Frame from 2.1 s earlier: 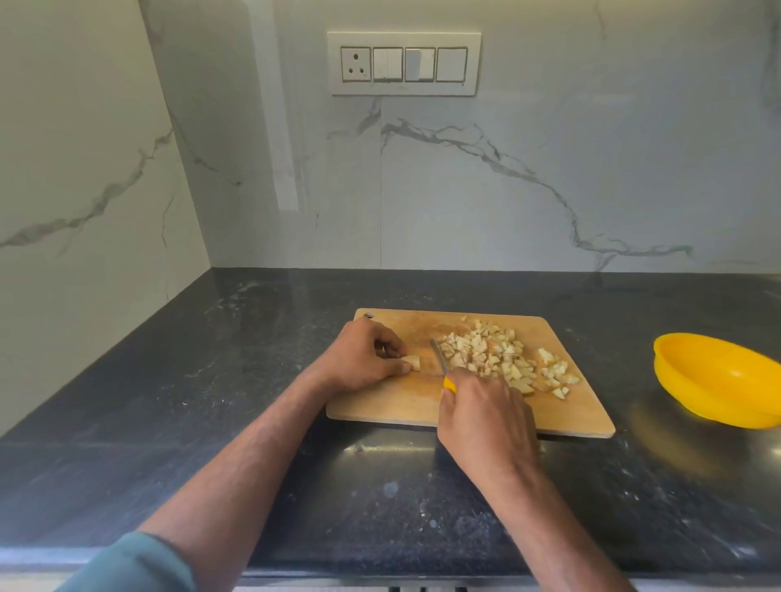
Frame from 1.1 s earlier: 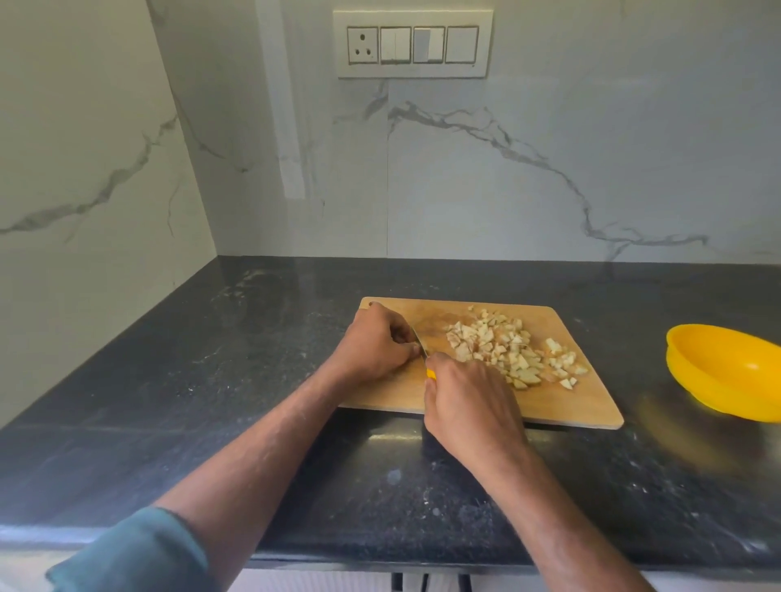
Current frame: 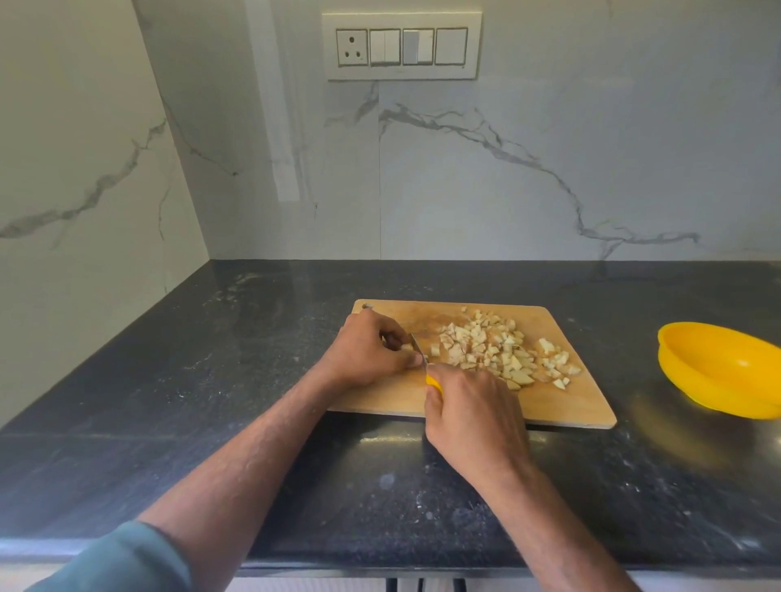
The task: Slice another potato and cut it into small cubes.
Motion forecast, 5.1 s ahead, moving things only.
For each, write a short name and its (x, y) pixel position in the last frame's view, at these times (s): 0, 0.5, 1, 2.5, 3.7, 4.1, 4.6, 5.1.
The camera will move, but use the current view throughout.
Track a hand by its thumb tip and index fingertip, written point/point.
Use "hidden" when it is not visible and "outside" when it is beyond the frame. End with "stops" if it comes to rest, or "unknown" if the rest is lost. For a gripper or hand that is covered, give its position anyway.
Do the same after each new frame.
yellow-handled knife: (428, 373) (430, 375) (439, 369) (420, 376) (454, 366) (441, 371) (440, 376) (455, 360)
left hand: (421, 354)/(410, 344) (419, 350)/(412, 342) (405, 353)/(399, 336) (403, 348)/(401, 344) (410, 344)/(410, 343) stops
right hand: (423, 375)/(420, 353) (425, 375)/(421, 350) (435, 369)/(432, 348) (418, 377)/(413, 360) (455, 364)/(454, 351) (439, 370)/(440, 353) (431, 372)/(436, 344) (449, 365)/(457, 339)

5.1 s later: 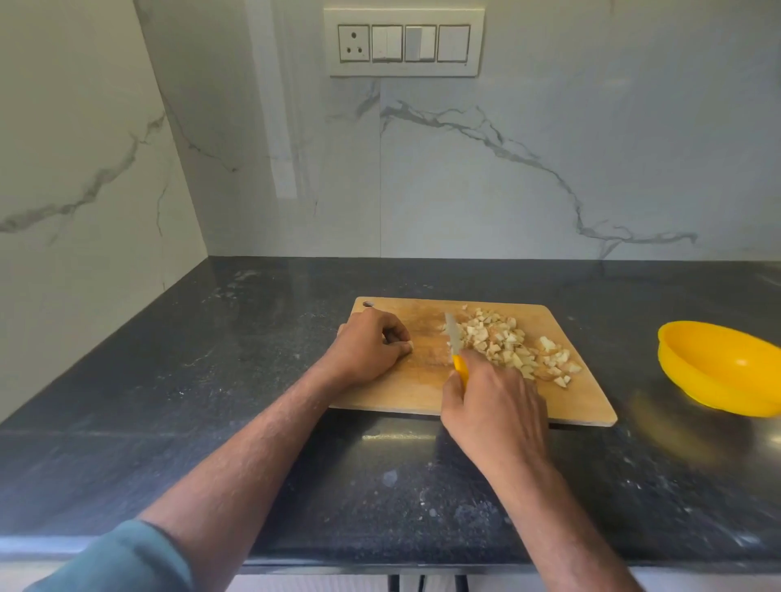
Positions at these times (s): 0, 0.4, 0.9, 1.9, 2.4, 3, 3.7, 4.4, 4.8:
yellow-handled knife: (458, 358) (458, 353) (423, 375) (463, 361) (440, 372) (477, 350) (442, 345) stops
left hand: (411, 342)/(411, 342) (410, 343)/(413, 339) (389, 328)/(391, 329) (397, 331)/(397, 333) (392, 320)/(393, 322) (403, 329)/(399, 326) (392, 323)/(398, 323) (401, 330)/(439, 331) (391, 332)/(411, 306)
right hand: (452, 362)/(460, 337) (449, 364)/(460, 330) (424, 390)/(416, 353) (460, 366)/(463, 332) (439, 379)/(432, 345) (473, 358)/(479, 324) (445, 376)/(456, 359) (462, 372)/(466, 353) (459, 374)/(462, 355)

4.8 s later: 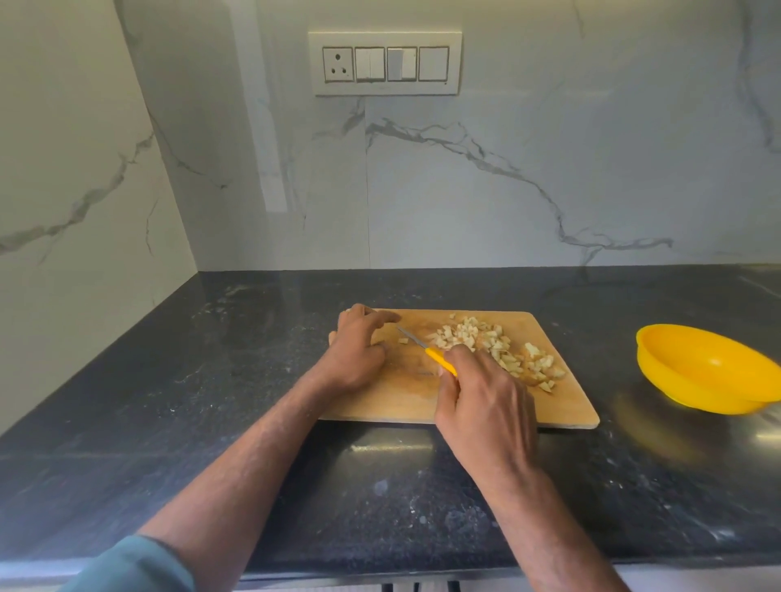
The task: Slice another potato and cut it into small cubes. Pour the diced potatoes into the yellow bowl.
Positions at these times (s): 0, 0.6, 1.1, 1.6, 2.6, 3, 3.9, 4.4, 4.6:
yellow-handled knife: (431, 352) (340, 375) (273, 430) stops
wooden cutting board: (448, 365) (448, 365) (448, 365) (448, 365) (455, 369) (451, 368) (405, 325) (346, 285) (347, 300)
yellow plastic bowl: (708, 367) (708, 367) (708, 367) (708, 367) (708, 367) (708, 367) (651, 385) (484, 389) (460, 418)
pile of diced potato: (487, 344) (487, 344) (487, 344) (487, 344) (487, 344) (484, 353) (441, 314) (390, 271) (391, 294)
left hand: (380, 342)/(400, 316) (301, 305)/(307, 300) (275, 326)/(284, 332) (485, 331)/(471, 322) (349, 349)/(320, 352) (341, 332)/(344, 349) (303, 284)/(298, 307) (234, 253)/(236, 273) (235, 256)/(237, 268)
right hand: (446, 382)/(449, 363) (367, 391)/(370, 394) (279, 438)/(318, 438) (738, 352)/(777, 335) (583, 437)/(578, 441) (565, 424)/(575, 437) (670, 377)/(666, 352) (537, 404)/(506, 360) (514, 415)/(484, 393)

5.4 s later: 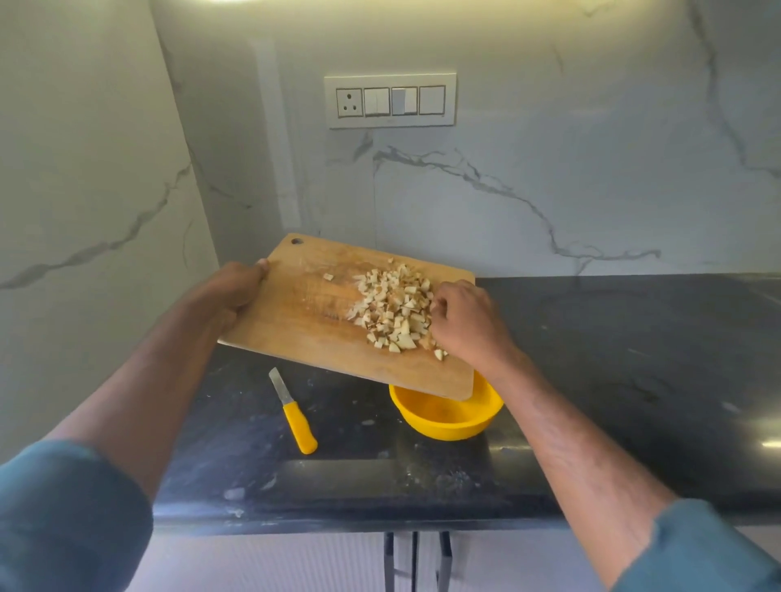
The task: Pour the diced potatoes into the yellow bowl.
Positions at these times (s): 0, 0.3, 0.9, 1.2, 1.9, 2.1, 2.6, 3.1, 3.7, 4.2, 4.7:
left hand: (265, 259)/(264, 283) (263, 257)/(260, 284) (265, 248)/(263, 275) (267, 247)/(266, 274) (267, 246)/(263, 274) (267, 247)/(265, 274) (267, 243)/(268, 273) (263, 243)/(269, 273) (259, 246)/(265, 275) (256, 249)/(259, 273) (259, 239)/(260, 267)
right hand: (442, 300)/(436, 310) (444, 334)/(432, 339) (433, 343)/(424, 352) (409, 358)/(408, 363) (441, 387)/(439, 391) (437, 347)/(432, 352) (389, 243)/(380, 250) (397, 265)/(392, 270) (426, 290)/(416, 298) (434, 338)/(425, 350) (417, 340)/(410, 351)

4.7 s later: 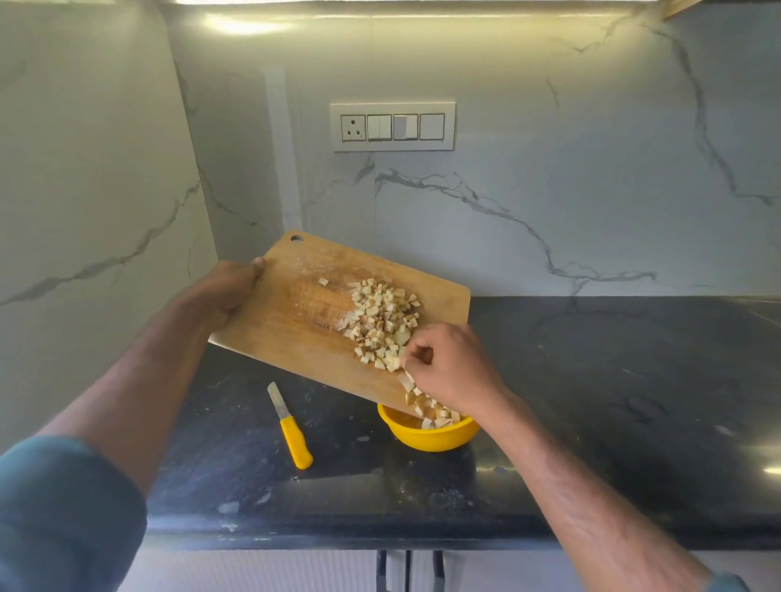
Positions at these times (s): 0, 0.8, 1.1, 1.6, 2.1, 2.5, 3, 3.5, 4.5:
pile of diced potato: (381, 322) (383, 316) (384, 319) (380, 318) (376, 311) (379, 310) (380, 314) (375, 313) (381, 306)
right hand: (413, 357)/(406, 369) (392, 360)/(391, 373) (405, 354)/(406, 358) (431, 371)/(429, 379) (417, 429)/(423, 414) (432, 430)/(434, 421) (448, 290)/(436, 287) (343, 325)/(357, 292) (387, 367)/(380, 361)

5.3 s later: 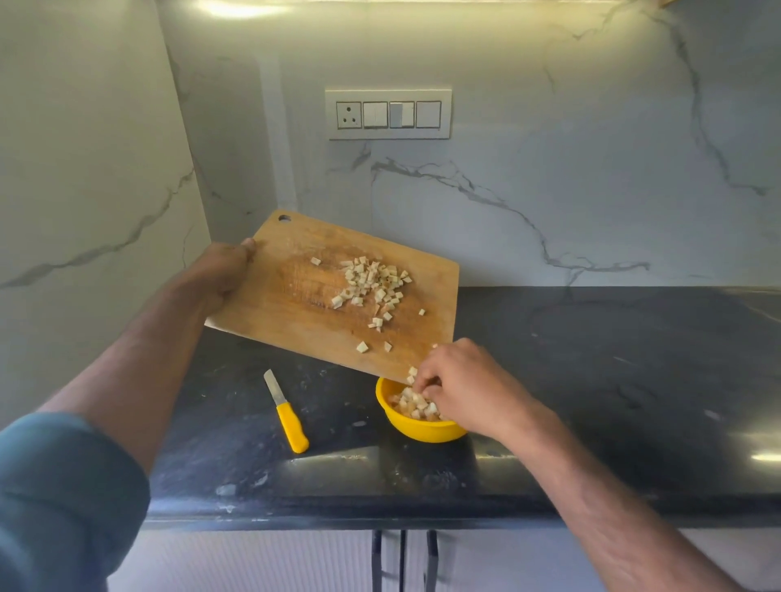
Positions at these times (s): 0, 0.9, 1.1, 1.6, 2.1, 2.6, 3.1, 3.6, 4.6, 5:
wooden cutting board: (344, 293) (342, 290) (338, 292) (354, 294) (356, 293) stops
pile of diced potato: (372, 287) (368, 283) (365, 284) (380, 282) (382, 284) (379, 284) (400, 278) (367, 290) (384, 293) (391, 308)
left hand: (250, 236)/(251, 261) (244, 236)/(248, 263) (239, 236)/(244, 266) (254, 240)/(257, 265) (258, 238)/(261, 264) (255, 242)/(260, 269) stops
right hand: (425, 383)/(413, 390) (438, 363)/(440, 376) (429, 365)/(439, 380) (409, 320)/(394, 316) (361, 343)/(364, 336) (424, 357)/(426, 364) (333, 261)/(317, 261) (369, 264)/(356, 253) (383, 279)/(379, 275) (387, 305)/(386, 296)

